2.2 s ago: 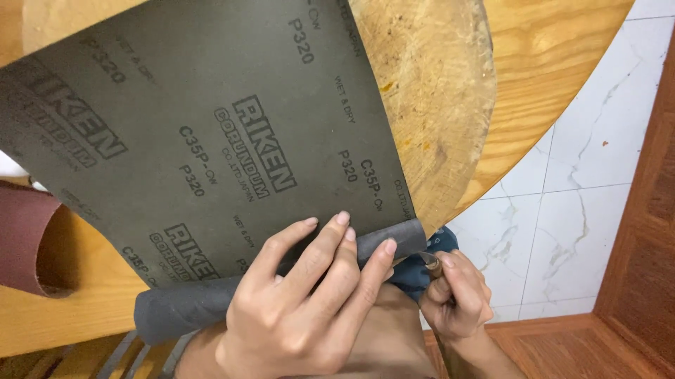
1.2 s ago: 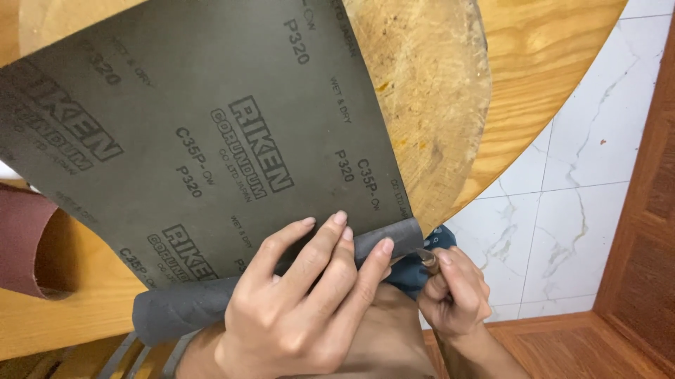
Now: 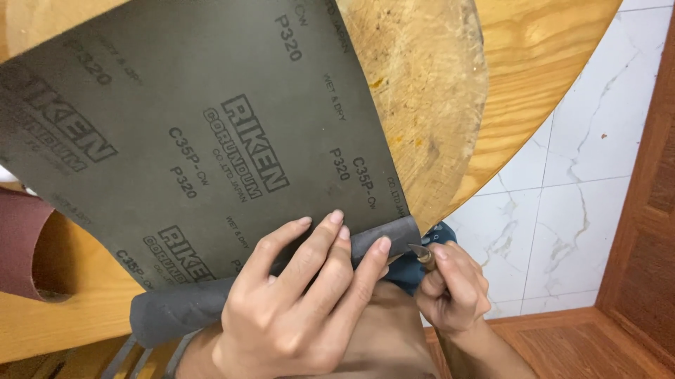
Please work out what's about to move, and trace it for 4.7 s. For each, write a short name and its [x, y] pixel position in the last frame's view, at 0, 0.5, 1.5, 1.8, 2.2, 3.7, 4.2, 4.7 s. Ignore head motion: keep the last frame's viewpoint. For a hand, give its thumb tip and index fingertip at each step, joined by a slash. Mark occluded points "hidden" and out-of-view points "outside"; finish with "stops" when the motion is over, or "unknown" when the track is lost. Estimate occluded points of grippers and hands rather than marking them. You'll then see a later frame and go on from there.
right hand: [436, 272]/[445, 259] [439, 271]/[444, 260] [435, 268]/[442, 256] [435, 268]/[442, 256] [434, 271]/[443, 257] [421, 267]/[437, 257] stops

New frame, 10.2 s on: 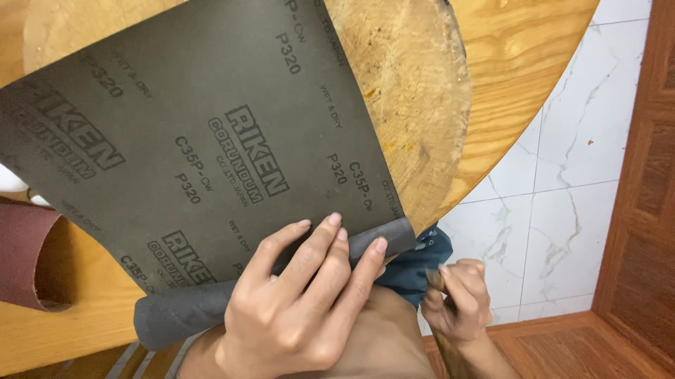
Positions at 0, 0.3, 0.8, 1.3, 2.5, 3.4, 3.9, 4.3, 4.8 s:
small wooden-handled carving knife: [436, 281] [426, 266] [416, 260] [419, 259] [414, 264] [411, 259] [417, 264] stops
left hand: [375, 254]/[377, 248] [369, 254]/[375, 248] [366, 264]/[376, 247] [368, 257]/[377, 248] [362, 257]/[375, 247] [360, 258]/[373, 248] [359, 258]/[375, 247] [361, 259]/[373, 247] [365, 260]/[377, 247]
right hand: [432, 289]/[446, 271] [441, 284]/[435, 252] [424, 276]/[434, 253] [427, 275]/[435, 253] [419, 281]/[435, 263] [420, 274]/[424, 247] [424, 281]/[427, 252] [419, 278]/[425, 248] [424, 282]/[429, 250]

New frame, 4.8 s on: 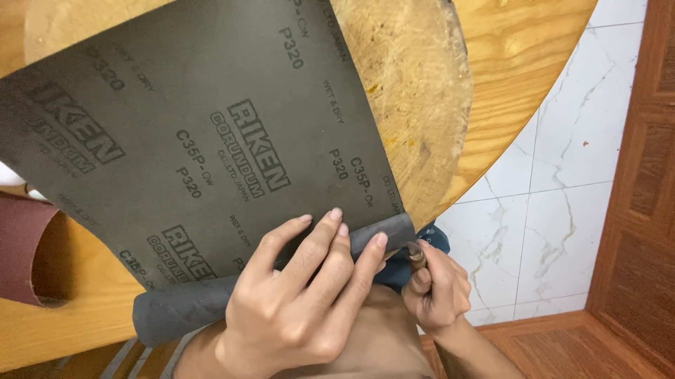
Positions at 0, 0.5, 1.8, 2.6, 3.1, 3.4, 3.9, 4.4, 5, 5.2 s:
dark gray P320 sandpaper sheet: [216, 158] [215, 156] [211, 157] [227, 152] [200, 171] [201, 170] stops
small wooden-handled carving knife: [417, 259] [414, 257] [420, 261] [418, 304] [373, 299] [370, 287] [351, 299] [380, 287] [374, 289] [403, 295]
left hand: [366, 254]/[378, 242] [362, 254]/[377, 240] [361, 251]/[374, 241] [255, 331]/[289, 289] [289, 323]/[326, 298] [291, 308]/[323, 274] [276, 315]/[316, 274] [280, 313]/[314, 270] [289, 302]/[313, 267] [283, 306]/[313, 267]
right hand: [423, 278]/[428, 246] [422, 274]/[422, 244] [427, 277]/[427, 247] [407, 310]/[433, 306] [369, 308]/[383, 294] [364, 301]/[375, 286] [352, 310]/[361, 293] [379, 298]/[394, 283] [375, 301]/[388, 287] [404, 315]/[420, 297]

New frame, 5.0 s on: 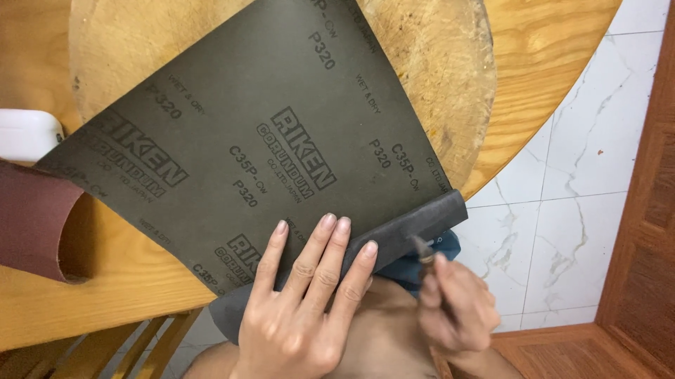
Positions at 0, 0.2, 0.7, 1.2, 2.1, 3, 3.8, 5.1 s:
dark gray P320 sandpaper sheet: [263, 171] [262, 170] [263, 170] [264, 169] [263, 170] [260, 170] [273, 164] [249, 186]
small wooden-handled carving knife: [427, 265] [457, 268] [463, 257] [450, 264] [447, 262] [438, 265] [499, 259] [429, 283]
left hand: [356, 279]/[371, 245] [352, 282]/[371, 245] [358, 277]/[371, 246] [359, 274]/[373, 246] [368, 264]/[372, 244] [370, 277]/[369, 245] [380, 302]/[404, 256] [385, 287]/[385, 262]
right hand: [430, 276]/[441, 261] [462, 287]/[474, 267] [466, 269]/[479, 249] [455, 276]/[462, 259] [448, 273]/[458, 255] [443, 276]/[449, 260] [473, 254]/[499, 224] [423, 287]/[437, 272]

